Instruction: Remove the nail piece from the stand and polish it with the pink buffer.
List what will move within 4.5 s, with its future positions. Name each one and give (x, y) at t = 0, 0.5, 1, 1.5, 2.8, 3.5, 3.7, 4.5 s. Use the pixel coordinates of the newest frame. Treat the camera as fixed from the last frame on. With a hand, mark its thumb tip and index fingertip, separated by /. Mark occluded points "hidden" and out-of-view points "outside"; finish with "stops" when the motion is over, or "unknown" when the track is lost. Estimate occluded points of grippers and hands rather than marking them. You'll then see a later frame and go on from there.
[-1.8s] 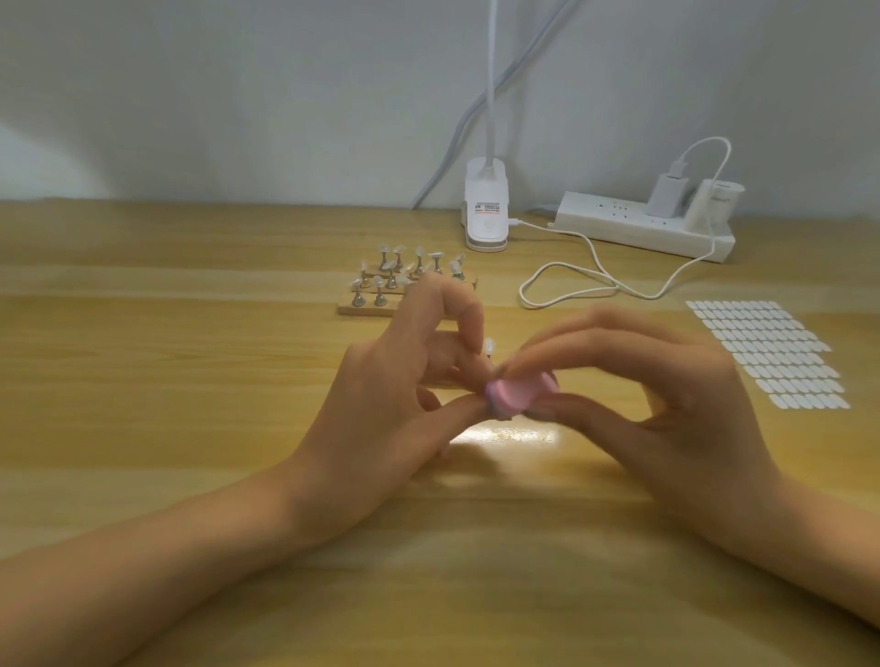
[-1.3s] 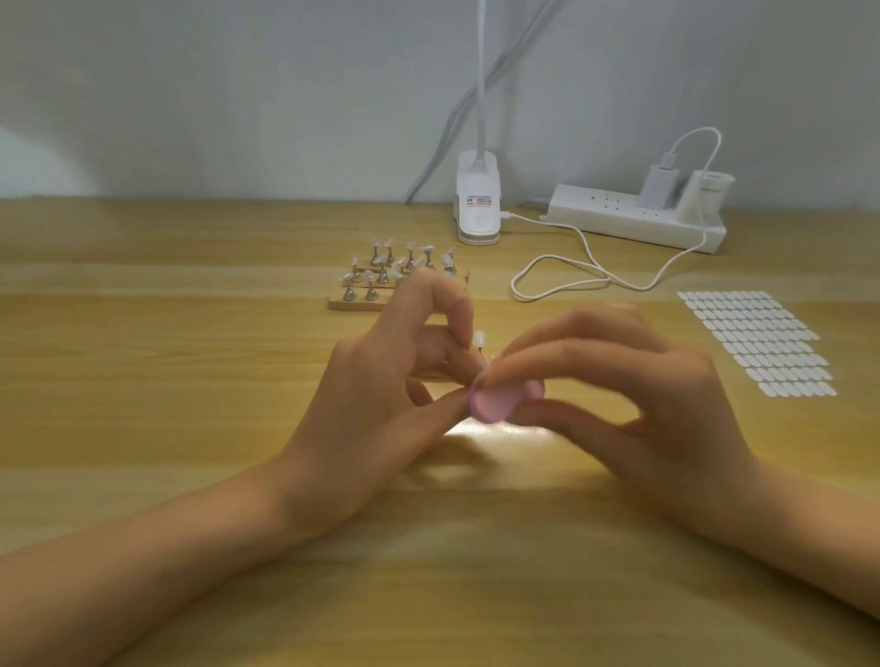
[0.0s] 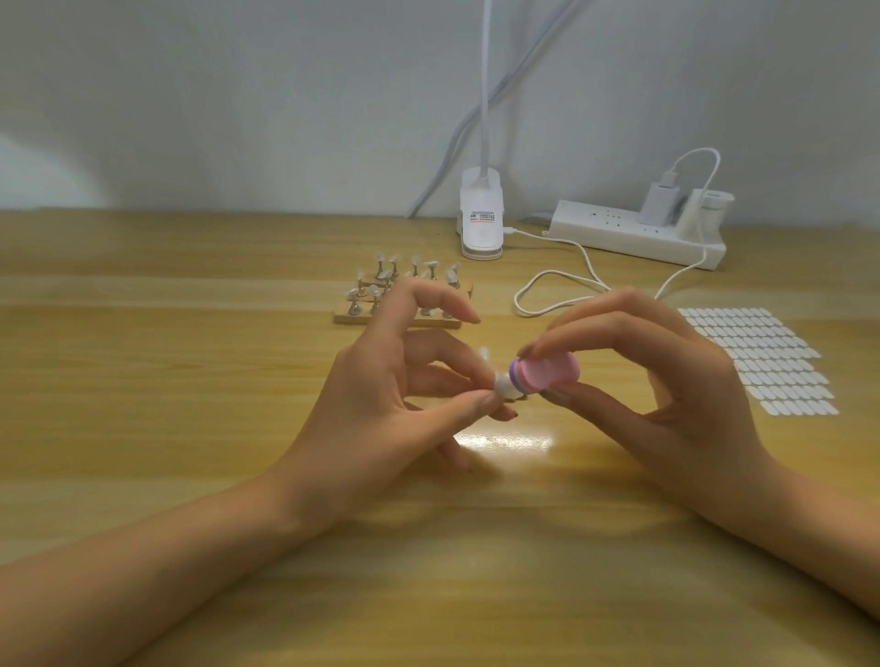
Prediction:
pink oval nail buffer: (545, 371) (525, 400) (504, 419) (514, 403) (540, 377) (516, 407) (518, 418) (517, 402)
nail tip on metal holder: (506, 388) hidden hidden hidden (508, 406) hidden hidden hidden
left hand: (508, 389)/(472, 314) (513, 391)/(482, 322) (504, 400)/(477, 333) (512, 397)/(481, 331) (504, 406)/(494, 330) (513, 407)/(496, 337) (519, 400)/(496, 333) (503, 396)/(487, 335)
right hand: (542, 380)/(532, 350) (519, 401)/(509, 375) (505, 400)/(497, 387) (508, 398)/(501, 380) (526, 389)/(522, 360) (509, 410)/(500, 382) (513, 410)/(503, 387) (511, 393)/(501, 384)

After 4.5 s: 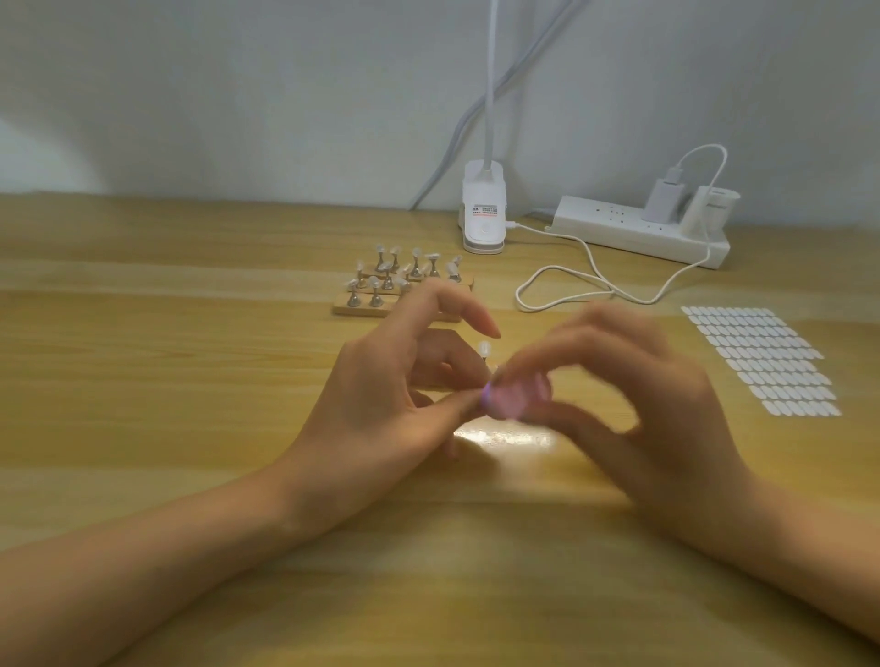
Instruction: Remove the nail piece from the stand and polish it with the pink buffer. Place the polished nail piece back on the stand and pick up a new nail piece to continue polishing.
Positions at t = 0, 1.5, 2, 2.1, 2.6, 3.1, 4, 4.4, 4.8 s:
pink oval nail buffer: (517, 396) (575, 348) (575, 348) (575, 348) (575, 348) (575, 348) (575, 348) (575, 347) (569, 333)
nail tip on metal holder: hidden (511, 351) (801, 313) (879, 306) hidden hidden hidden hidden hidden
wooden nail stand: hidden (444, 369) (729, 315) (805, 309) outside outside hidden hidden hidden
wooden nail stand: (384, 308) (384, 308) (384, 308) (384, 308) (384, 308) (384, 308) (384, 308) (403, 314) (463, 381)
nail tip on metal holder: (353, 293) (353, 293) (353, 293) (353, 293) (353, 293) (353, 293) (353, 293) (353, 293) (404, 360)
left hand: (504, 389)/(489, 327) (387, 262)/(382, 227) unknown
right hand: (513, 386)/(503, 378) (491, 392)/(482, 351) (778, 337)/(776, 308) (852, 329)/(860, 299) outside (871, 292)/outside (680, 347)/(646, 292) (550, 346)/(521, 301) (571, 334)/(544, 298)

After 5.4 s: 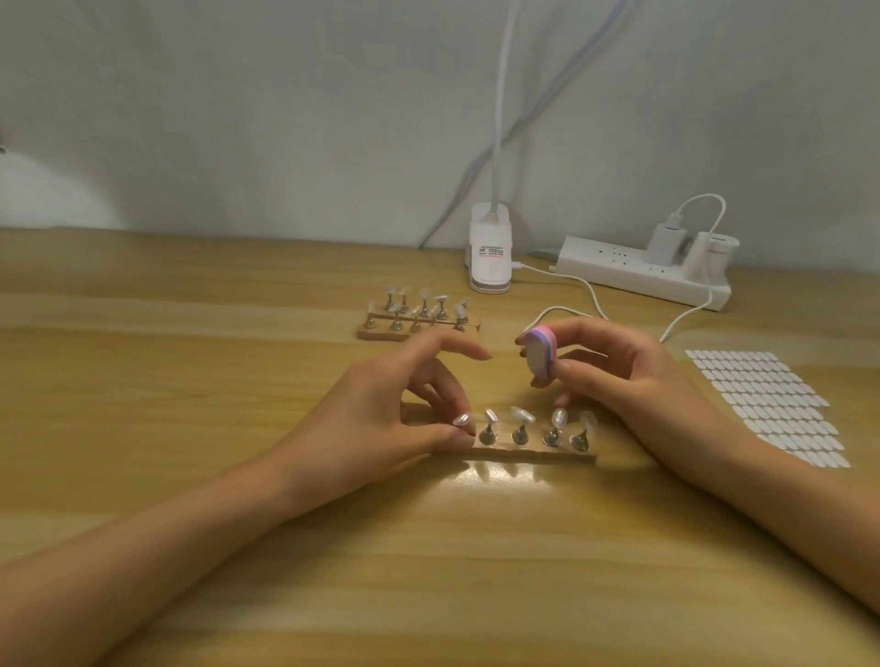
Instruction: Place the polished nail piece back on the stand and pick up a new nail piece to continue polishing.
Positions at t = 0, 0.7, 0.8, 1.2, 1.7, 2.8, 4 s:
pink oval nail buffer: (542, 353) (556, 349) (554, 354) (568, 364) (553, 360) (532, 363) (523, 365)
wooden nail stand: (520, 446) (514, 471) stops
nail tip on metal holder: (463, 424) (457, 462) (460, 414) (490, 378) (499, 384) stops
left hand: (474, 438)/(489, 355) (473, 457)/(514, 376) (476, 419)/(492, 324) (492, 392)/(495, 328) (497, 395)/(500, 326) (500, 385)/(474, 333) (500, 382)/(459, 345)
right hand: (552, 369)/(526, 346) (569, 359)/(545, 331) (565, 362)/(543, 336) (555, 367)/(558, 356) (554, 379)/(536, 346) (527, 382)/(518, 355) (523, 380)/(510, 355)

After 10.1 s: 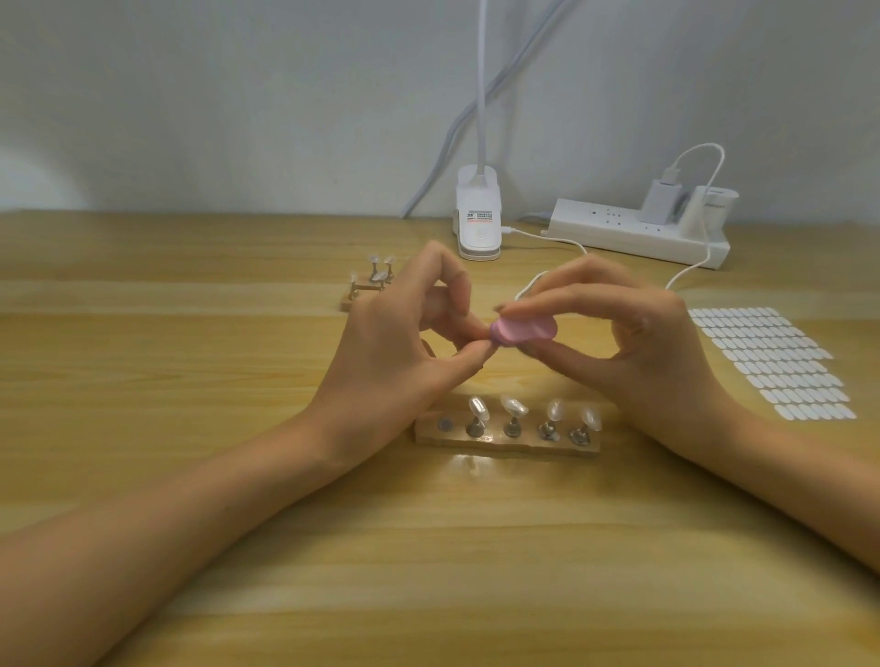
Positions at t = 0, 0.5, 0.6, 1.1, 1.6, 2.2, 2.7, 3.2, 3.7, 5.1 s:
pink oval nail buffer: (524, 330) (525, 331) (522, 332) (531, 323) (540, 308) (526, 327) (521, 341) (530, 323) stops
left hand: (497, 342)/(461, 308) (498, 344)/(462, 311) (499, 341)/(462, 310) (503, 343)/(463, 308) (511, 337)/(476, 304) (507, 342)/(471, 278) (506, 344)/(471, 293) (511, 343)/(475, 294) (510, 350)/(478, 298) (510, 343)/(494, 258)
right hand: (518, 341)/(508, 314) (519, 343)/(507, 313) (518, 343)/(508, 316) (525, 332)/(515, 304) (535, 317)/(524, 292) (527, 342)/(513, 311) (523, 344)/(509, 314) (523, 342)/(513, 311) (526, 337)/(516, 306) (525, 334)/(512, 304)

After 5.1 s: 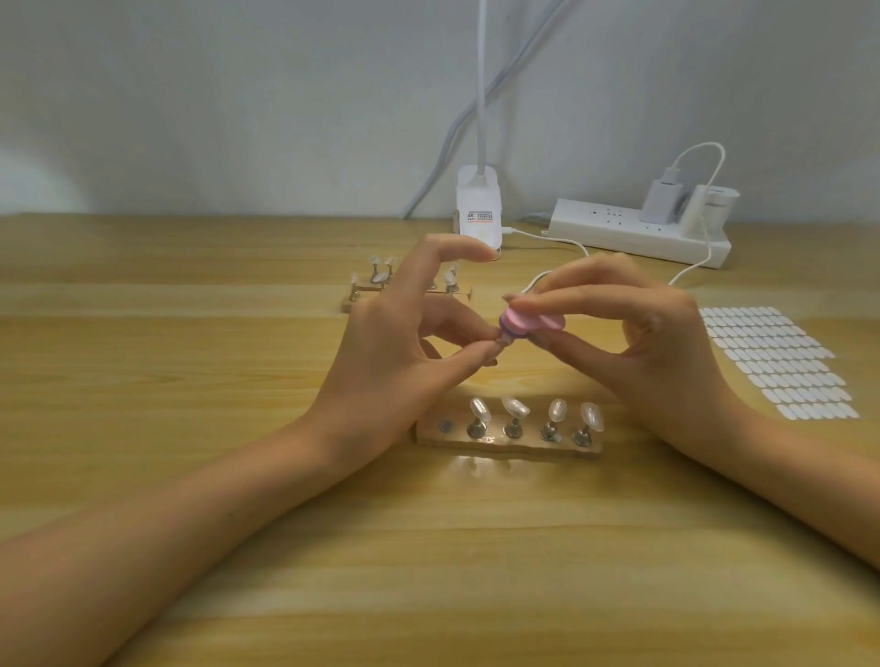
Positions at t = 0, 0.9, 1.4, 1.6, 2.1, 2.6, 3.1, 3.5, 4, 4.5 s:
pink oval nail buffer: (532, 322) (531, 320) (513, 354) (515, 349) (519, 335) (527, 321) (527, 324) (522, 338) (548, 300) (534, 317)
left hand: (511, 344)/(495, 259) (510, 339)/(488, 270) (515, 338)/(487, 281) (507, 343)/(483, 284) (516, 343)/(491, 289) (511, 342)/(490, 281) (510, 340)/(486, 279) (513, 338)/(492, 248) (505, 328)/(477, 242) (503, 340)/(480, 256)
right hand: (526, 335)/(512, 304) (522, 336)/(512, 304) (513, 354)/(499, 326) (513, 349)/(499, 321) (517, 345)/(504, 311) (522, 337)/(509, 304) (520, 337)/(508, 304) (520, 345)/(503, 313) (546, 308)/(535, 275) (528, 335)/(515, 301)

